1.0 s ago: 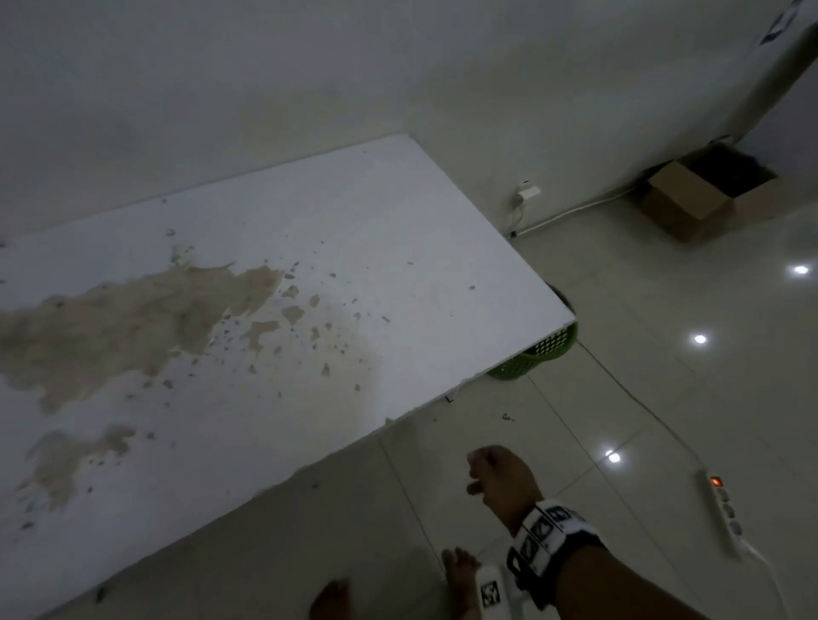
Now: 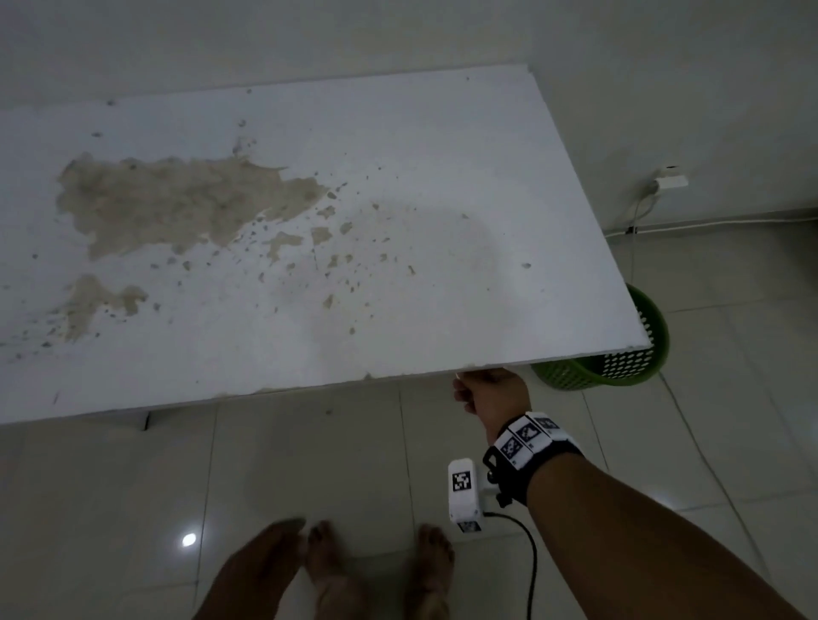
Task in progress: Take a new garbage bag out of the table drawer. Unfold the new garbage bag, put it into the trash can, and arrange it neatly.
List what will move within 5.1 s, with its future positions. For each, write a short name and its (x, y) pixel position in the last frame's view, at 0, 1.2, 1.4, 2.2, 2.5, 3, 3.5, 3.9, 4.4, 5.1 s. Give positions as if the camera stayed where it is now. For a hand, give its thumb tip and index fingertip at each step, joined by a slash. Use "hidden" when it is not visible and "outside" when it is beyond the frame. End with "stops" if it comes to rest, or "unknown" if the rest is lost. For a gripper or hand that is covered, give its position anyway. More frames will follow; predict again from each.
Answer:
new black garbage bag: hidden (479, 432) (432, 437) (340, 422) (407, 463) (546, 516) outside outside outside outside
white table drawer: hidden (476, 433) (509, 430) (474, 369) (438, 374) stops

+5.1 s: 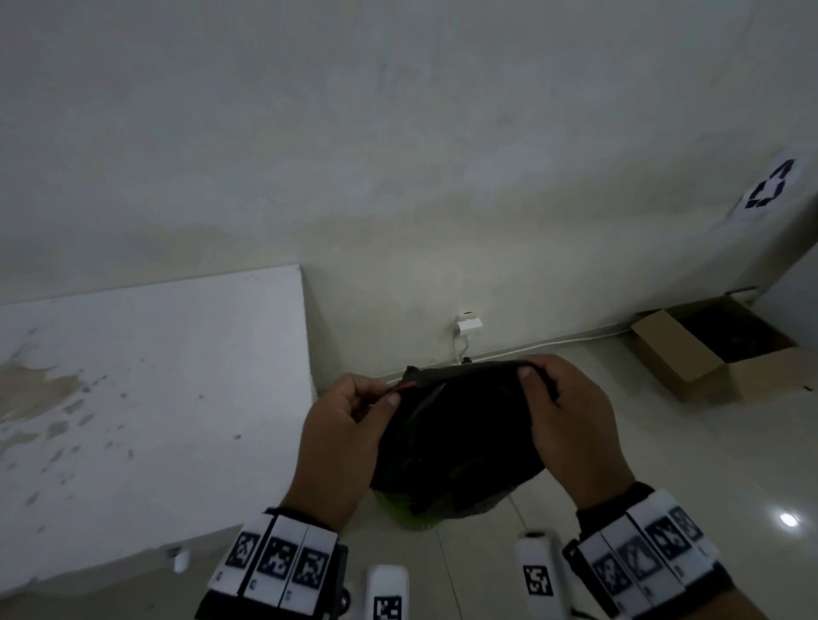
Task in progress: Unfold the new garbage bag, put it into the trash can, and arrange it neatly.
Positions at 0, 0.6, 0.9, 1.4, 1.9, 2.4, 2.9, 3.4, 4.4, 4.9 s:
new black garbage bag: (458, 435) (493, 401) (476, 439) (500, 476) (464, 372) (481, 362) (461, 434) (434, 491) (420, 449) (420, 460)
left hand: (392, 395)/(393, 397) (427, 349)/(435, 389) (437, 365)/(454, 363) (532, 432)/(466, 430) (349, 286)/(339, 317) (369, 302)/(359, 310) (407, 432)/(408, 421) (387, 495)/(399, 475) (351, 437)/(354, 431) (373, 435)/(354, 442)
right hand: (527, 369)/(508, 371) (543, 324)/(532, 349) (503, 426)/(492, 431) (499, 383)/(486, 375) (573, 295)/(565, 291) (581, 309)/(578, 305) (507, 408)/(510, 413) (472, 466)/(476, 462) (469, 410)/(478, 394) (448, 422)/(462, 418)

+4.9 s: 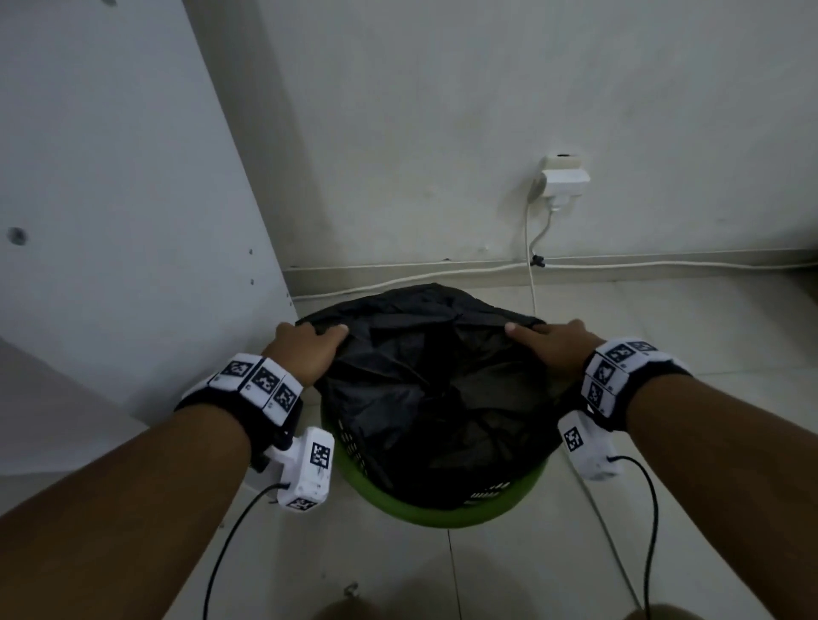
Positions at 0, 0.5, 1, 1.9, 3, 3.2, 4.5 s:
new black garbage bag: (437, 390) (432, 374) (442, 400) (441, 408) (444, 422) (444, 412) (452, 433)
left hand: (345, 320)/(312, 333) (352, 284)/(307, 271) (356, 317)/(344, 364) (351, 463)/(346, 477) (313, 409)/(328, 419) (329, 366)/(348, 382) (344, 473)/(356, 489)
right hand: (509, 321)/(534, 327) (494, 279)/(510, 304) (507, 335)/(526, 379) (524, 471)/(522, 481) (562, 409)/(551, 414) (546, 378)/(541, 374) (570, 484)/(565, 477)

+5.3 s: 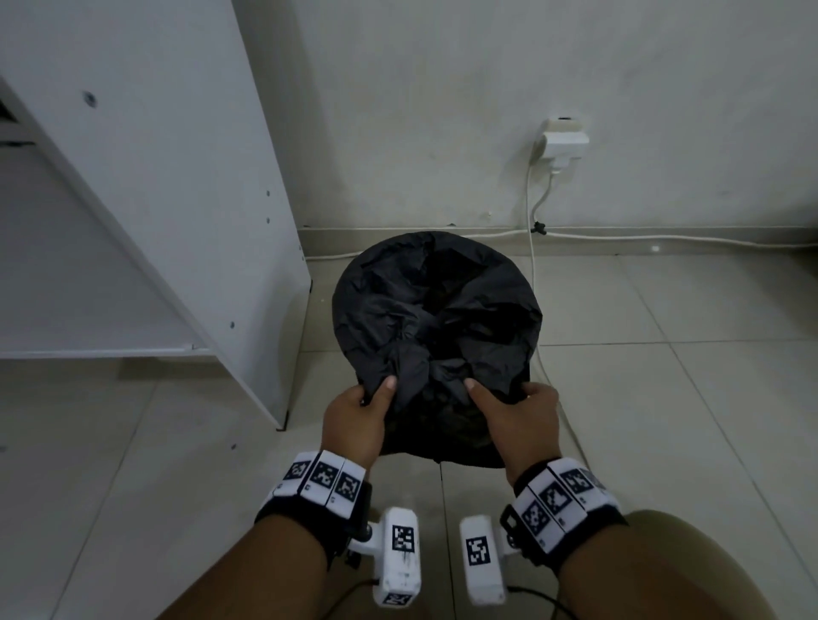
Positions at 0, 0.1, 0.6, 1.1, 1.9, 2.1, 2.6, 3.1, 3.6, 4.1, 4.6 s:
new black garbage bag: (436, 343) (437, 343) (434, 338) (431, 343) (431, 327) (431, 325) (430, 323) (430, 325) (429, 328) (426, 335) (418, 339)
left hand: (388, 375)/(389, 406) (388, 375)/(381, 401) (393, 407)/(396, 403) (372, 417)/(354, 413) (412, 439)/(429, 404) (412, 418)/(422, 400) (418, 413)/(427, 408) (419, 435)/(429, 418) (420, 428)/(428, 419) (397, 421)/(402, 416) (387, 428)/(398, 417)
right hand: (470, 376)/(504, 385) (471, 377)/(517, 393) (464, 409)/(462, 410) (474, 424)/(487, 417) (406, 424)/(414, 434) (427, 419)/(431, 428) (437, 421)/(428, 422) (437, 417)/(441, 435) (443, 417)/(442, 426) (452, 413)/(452, 433) (453, 430)/(451, 430)

